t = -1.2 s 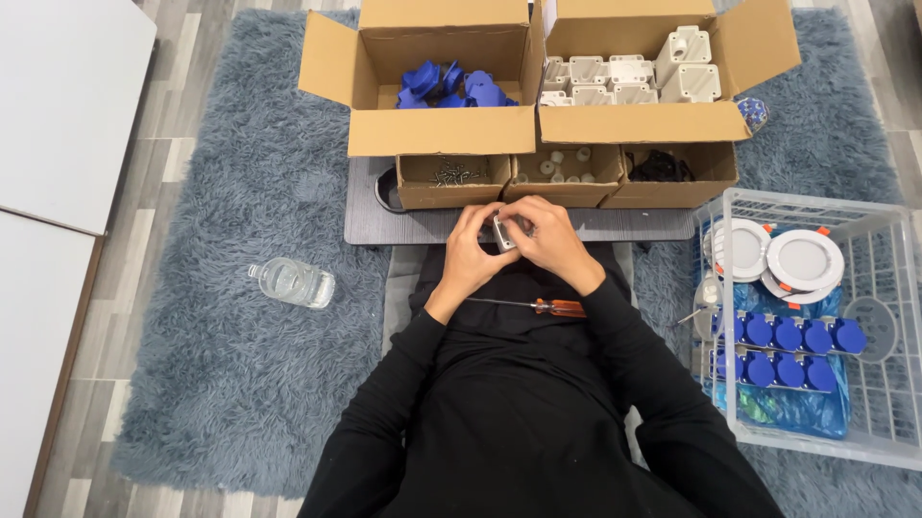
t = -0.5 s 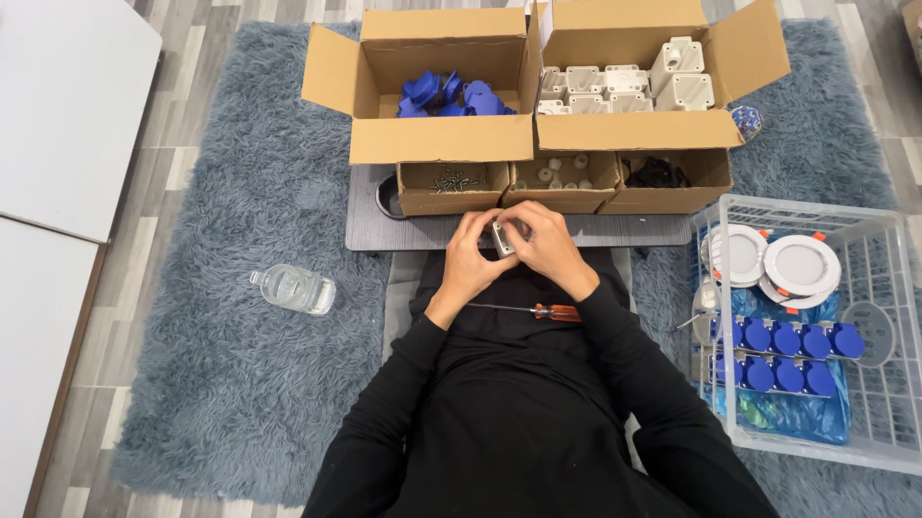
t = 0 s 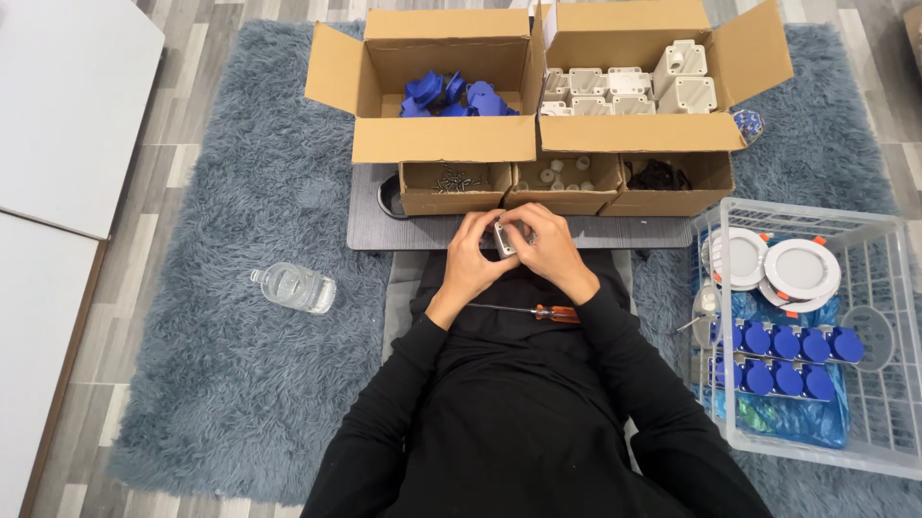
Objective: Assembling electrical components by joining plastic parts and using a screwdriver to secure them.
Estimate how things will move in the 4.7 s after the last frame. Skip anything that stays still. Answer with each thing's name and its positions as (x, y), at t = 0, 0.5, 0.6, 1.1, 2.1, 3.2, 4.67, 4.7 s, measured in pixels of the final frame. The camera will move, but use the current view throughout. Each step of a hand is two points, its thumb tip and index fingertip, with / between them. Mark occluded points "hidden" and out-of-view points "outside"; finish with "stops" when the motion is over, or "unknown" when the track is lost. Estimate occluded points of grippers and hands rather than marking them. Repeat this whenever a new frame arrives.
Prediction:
right hand: (509, 227)/(501, 222) (508, 226)/(500, 222) (508, 227)/(501, 223) (508, 224)/(500, 219) (509, 227)/(499, 222) (509, 230)/(500, 225) (535, 221)/(534, 208) (536, 221)/(534, 209)

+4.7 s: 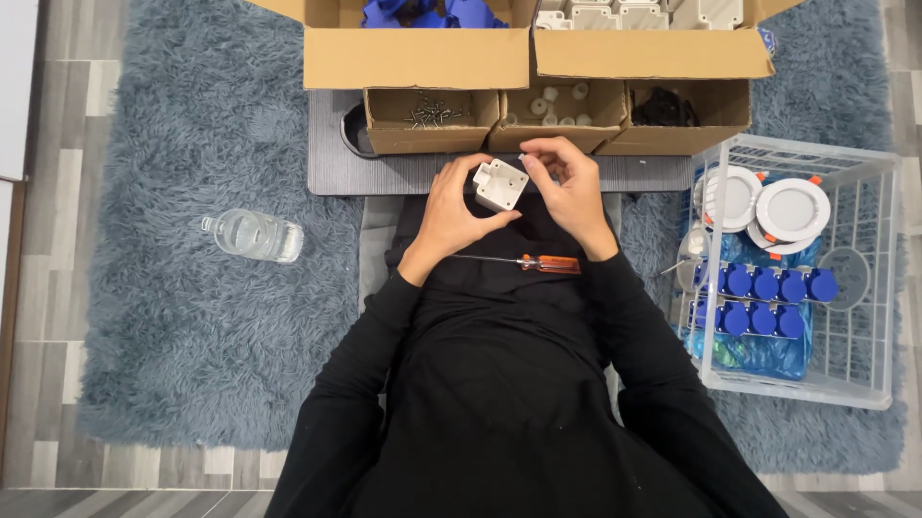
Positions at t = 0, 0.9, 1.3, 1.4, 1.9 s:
right hand: (524, 161)/(522, 147) (535, 162)/(530, 149) (539, 163)/(533, 153) (540, 162)/(535, 153) (518, 169)/(512, 166)

